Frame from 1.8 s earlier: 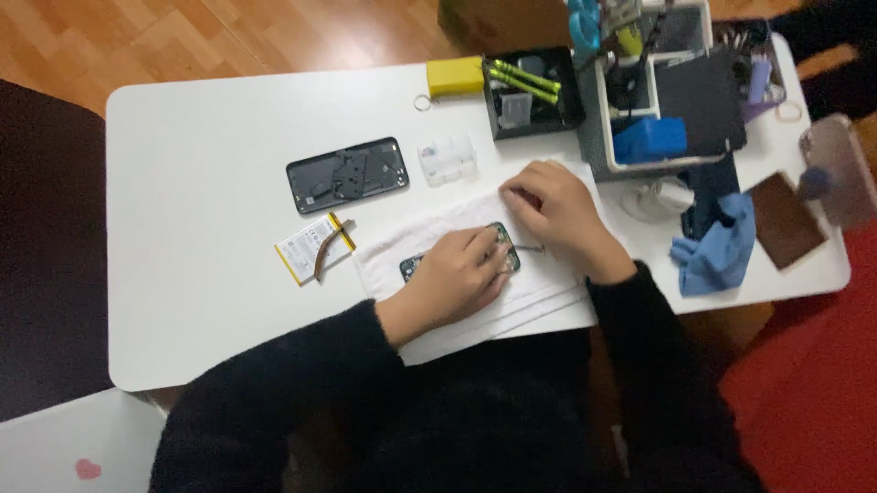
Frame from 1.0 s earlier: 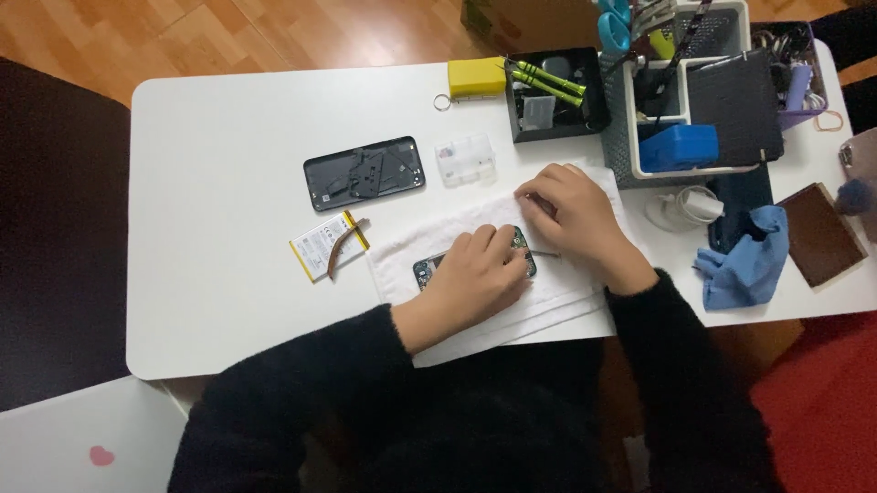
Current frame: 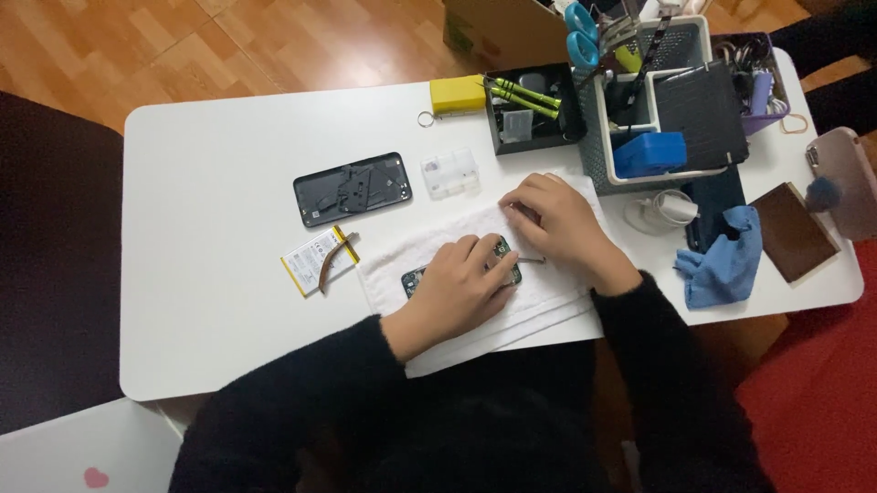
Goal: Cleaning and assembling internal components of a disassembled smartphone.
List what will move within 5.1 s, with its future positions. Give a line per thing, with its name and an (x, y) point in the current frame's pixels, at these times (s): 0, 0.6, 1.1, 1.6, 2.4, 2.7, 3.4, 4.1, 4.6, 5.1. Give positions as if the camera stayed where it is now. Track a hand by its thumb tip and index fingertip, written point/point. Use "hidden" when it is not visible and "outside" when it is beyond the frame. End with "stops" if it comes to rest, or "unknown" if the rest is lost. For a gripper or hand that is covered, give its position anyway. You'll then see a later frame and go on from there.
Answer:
thin brown and black flex cable: (329, 257) (329, 257) (329, 257) (329, 257) (331, 254) (371, 248) (449, 272) (443, 282) stops
left hand: (507, 288)/(514, 257) (508, 286)/(509, 260) (508, 286)/(512, 259) (512, 283)/(511, 258) (342, 262)/(323, 262) (368, 253)/(367, 255) (437, 278)/(437, 272) (398, 276)/(400, 266) (405, 274)/(401, 268) (415, 275)/(404, 267)
right hand: (508, 208)/(502, 200) (509, 210)/(502, 200) (510, 213)/(502, 202) (512, 215)/(503, 205) (535, 202)/(531, 192) (540, 203)/(534, 193) (464, 266)/(459, 253) (471, 281)/(470, 271) (475, 278)/(474, 269) (479, 278)/(478, 268)

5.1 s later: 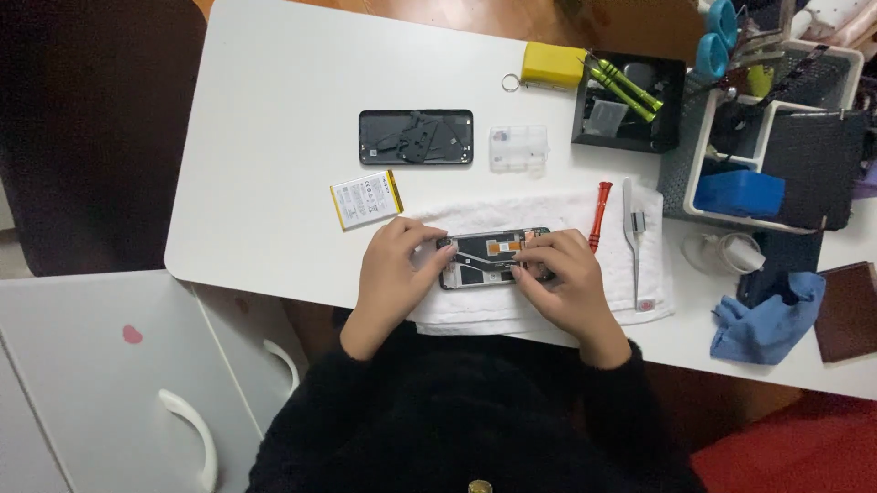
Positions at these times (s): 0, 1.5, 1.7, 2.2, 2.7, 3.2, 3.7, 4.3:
left hand: (453, 247)/(443, 235) (457, 250)/(440, 232) (443, 249)/(445, 240) (451, 277)/(456, 270) (453, 274)/(451, 259) (454, 264)/(451, 269) (462, 264)/(457, 263) (516, 301)/(518, 269)
right hand: (512, 268)/(514, 258) (522, 263)/(520, 257) (521, 264)/(519, 257) (521, 265)/(518, 258) (521, 263)/(518, 257) (519, 264)/(517, 259) (520, 269)/(517, 263) (540, 261)/(528, 253)

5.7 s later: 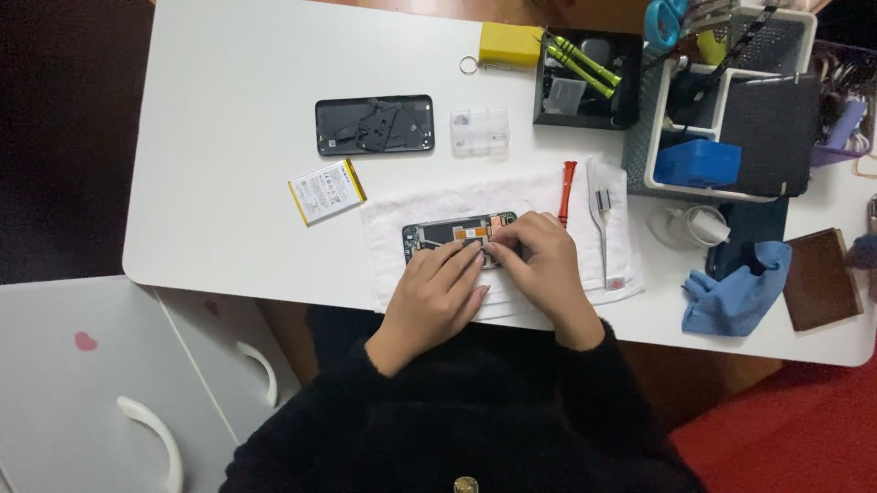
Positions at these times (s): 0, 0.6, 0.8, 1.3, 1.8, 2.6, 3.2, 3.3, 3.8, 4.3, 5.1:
white phone battery with yellow edges: (326, 192) (326, 192) (326, 192) (326, 192) (323, 192) (449, 240) (470, 242) (467, 240) (464, 241) (448, 240) (458, 237)
left hand: (485, 287)/(484, 257) (484, 288)/(485, 266) (483, 288)/(484, 266) (482, 286)/(480, 261) (336, 215)/(302, 175) (440, 243)/(443, 208) (461, 259)/(473, 232) (470, 264)/(479, 234) (466, 263)/(470, 238) (498, 300)/(472, 234) (366, 116)/(373, 108)
right hand: (488, 243)/(489, 237) (490, 245)/(509, 219) (493, 245)/(504, 211) (493, 245)/(497, 210) (511, 213)/(508, 192) (523, 200)/(516, 187) (516, 206)/(512, 192) (503, 221)/(508, 194) (484, 246)/(496, 205) (479, 237)/(488, 211) (476, 273)/(486, 207)

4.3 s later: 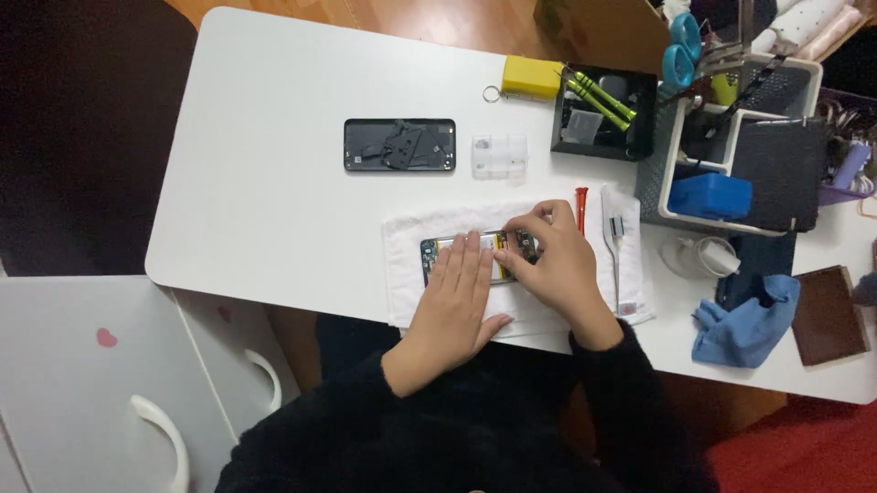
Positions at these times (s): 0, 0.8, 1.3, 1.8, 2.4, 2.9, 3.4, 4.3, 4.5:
left hand: (511, 318)/(488, 252) (393, 135)/(400, 128) (435, 146)/(427, 141) (436, 142)/(433, 141) (460, 166)/(463, 165) (507, 265)/(505, 261) (501, 252)/(504, 244) (520, 309)/(521, 273) (522, 313)/(523, 269)
right hand: (496, 255)/(505, 231) (492, 290)/(504, 226) (493, 289)/(504, 227) (492, 288)/(504, 226) (507, 293)/(514, 215) (533, 277)/(537, 220) (536, 234)/(534, 234) (539, 242)/(538, 245) (535, 244)/(534, 245)

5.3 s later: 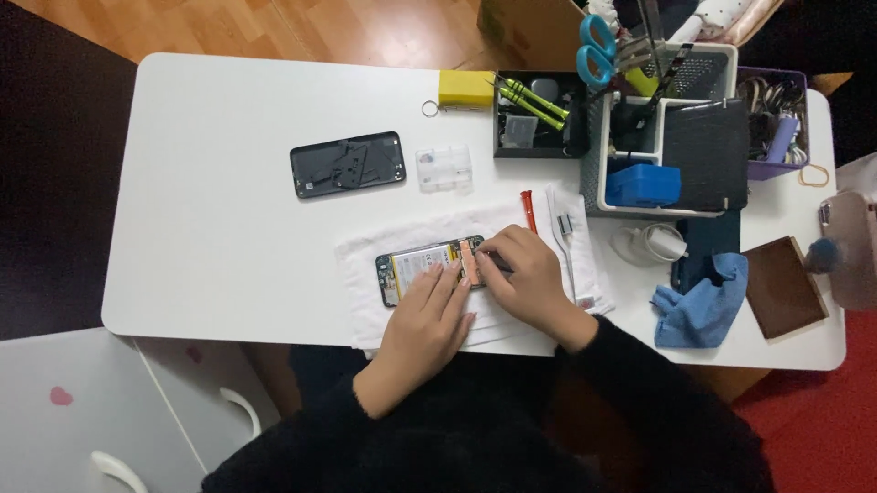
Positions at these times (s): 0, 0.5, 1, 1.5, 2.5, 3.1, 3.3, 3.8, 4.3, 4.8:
right hand: (478, 251)/(478, 251) (477, 252)/(478, 250) (476, 253)/(476, 252) (477, 254)/(477, 251) (482, 282)/(470, 273) (482, 291)/(469, 285) (484, 284)/(474, 282) (485, 288)/(467, 282) (473, 291)/(472, 286) (487, 293)/(479, 286)

